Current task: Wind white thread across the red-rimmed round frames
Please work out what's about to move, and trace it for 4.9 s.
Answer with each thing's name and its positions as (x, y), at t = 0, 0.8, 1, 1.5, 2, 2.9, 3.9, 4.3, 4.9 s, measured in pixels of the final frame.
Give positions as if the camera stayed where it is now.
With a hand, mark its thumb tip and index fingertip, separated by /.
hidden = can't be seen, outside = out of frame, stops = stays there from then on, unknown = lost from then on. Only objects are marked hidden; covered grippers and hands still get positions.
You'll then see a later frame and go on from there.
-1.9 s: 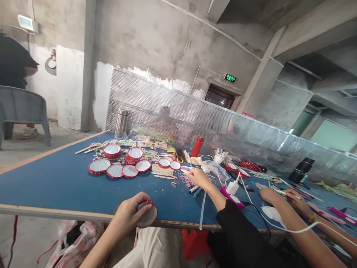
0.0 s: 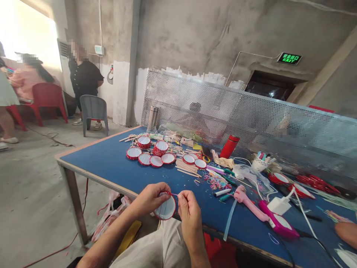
red-rimmed round frame: (166, 206) (166, 201) (166, 199) (166, 198) (166, 196) (170, 199) stops
thin pink elastic band: (174, 194) (170, 204) (166, 203) hidden hidden hidden hidden hidden hidden
left hand: (169, 195)/(169, 198) (169, 188)/(168, 192) (168, 187)/(167, 190) (168, 185)/(167, 188) (167, 185)/(167, 188) (168, 192)/(166, 183) (169, 203)/(170, 202) (169, 200)/(171, 198) (168, 198)/(172, 199)
right hand: (180, 194)/(176, 201) (176, 213)/(170, 219) (175, 213)/(171, 216) (177, 216)/(176, 217) (182, 219)/(182, 220) (178, 197)/(176, 201) (180, 201)/(174, 197) stops

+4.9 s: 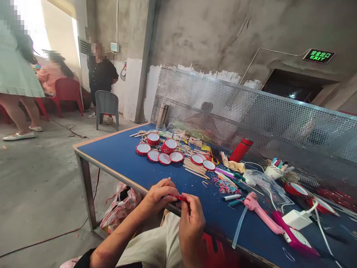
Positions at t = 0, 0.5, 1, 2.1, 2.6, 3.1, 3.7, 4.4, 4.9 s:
left hand: (177, 197)/(180, 198) (177, 201)/(174, 186) (175, 189)/(175, 188) (177, 188)/(177, 189) (177, 187)/(176, 190) (173, 182)/(175, 180) (173, 188)/(175, 185) (176, 186)/(176, 184) (175, 185)/(178, 186)

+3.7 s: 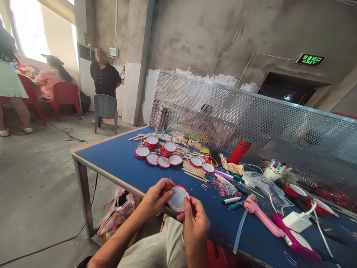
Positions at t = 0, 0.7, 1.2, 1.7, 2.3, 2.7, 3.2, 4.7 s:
red-rimmed round frame: (178, 199) (177, 200) (177, 200) (177, 200) (178, 200) (184, 196) (182, 197) (177, 190)
left hand: (173, 192)/(174, 189) (175, 189)/(176, 188) (175, 189)/(178, 189) (174, 189)/(178, 190) (175, 189)/(177, 186) (173, 192)/(178, 187) (175, 195)/(177, 188) (181, 183)/(175, 185)
right hand: (187, 199)/(184, 198) (186, 199)/(183, 200) (185, 200)/(183, 201) (185, 200)/(183, 200) (186, 199)/(183, 200) (193, 196)/(191, 198) (191, 196)/(188, 198) (195, 188)/(189, 186)

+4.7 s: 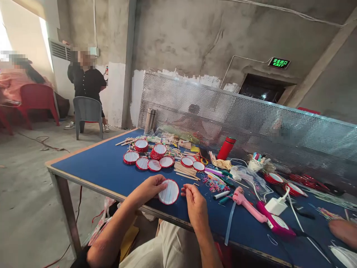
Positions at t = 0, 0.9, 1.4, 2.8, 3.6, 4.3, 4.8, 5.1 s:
red-rimmed round frame: (168, 192) (160, 178) (154, 172) (144, 170) (154, 170) stops
left hand: (172, 185)/(167, 187) (160, 171)/(159, 173) (150, 166)/(151, 167) (150, 169)/(149, 167) (165, 188)/(166, 186) (165, 192)/(164, 197) (167, 195)/(165, 201) (167, 190)/(165, 197)
right hand: (187, 188)/(181, 187) (186, 196)/(185, 194) (185, 194)/(184, 193) (161, 167)/(167, 155) (188, 210)/(184, 205) (199, 182)/(203, 183) (198, 171)/(200, 169) (200, 169)/(201, 170)

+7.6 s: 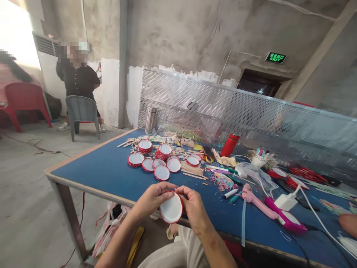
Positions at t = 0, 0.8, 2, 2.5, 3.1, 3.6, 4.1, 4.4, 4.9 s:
red-rimmed round frame: (171, 207) (173, 206) (176, 204) (174, 198) (173, 198) (182, 191) (185, 194) stops
thin white elastic band: (175, 191) (175, 191) (179, 201) hidden hidden hidden hidden hidden hidden
left hand: (176, 193)/(175, 190) (174, 192)/(174, 195) (174, 190)/(174, 195) (169, 188)/(170, 188) (170, 186)/(167, 189) (179, 206)/(176, 182) (174, 207)/(179, 183) (172, 206)/(179, 185) (179, 208)/(179, 186)
right hand: (174, 192)/(173, 195) (175, 191)/(175, 197) (186, 207)/(183, 214) unknown

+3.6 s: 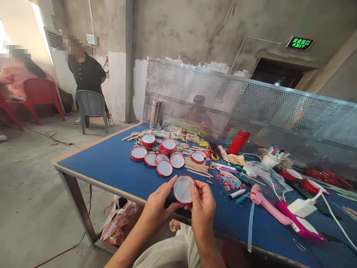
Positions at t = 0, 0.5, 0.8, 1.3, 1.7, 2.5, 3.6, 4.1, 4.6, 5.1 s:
red-rimmed round frame: (184, 190) (187, 193) (187, 194) (188, 195) (185, 192) (188, 194) (179, 197) (178, 199) (179, 200) (178, 209)
left hand: (180, 204)/(179, 179) (176, 204)/(182, 181) (174, 203)/(182, 182) (180, 206)/(182, 183) (174, 196)/(178, 179) (174, 198)/(180, 182) (181, 187)/(176, 192) (179, 188)/(179, 187) (180, 189)/(177, 192) (179, 194)/(178, 187)
right hand: (193, 183)/(191, 184) (196, 185)/(194, 185) (197, 186)/(194, 186) (198, 189)/(196, 186) (195, 188)/(193, 184) (199, 190)/(196, 186) unknown

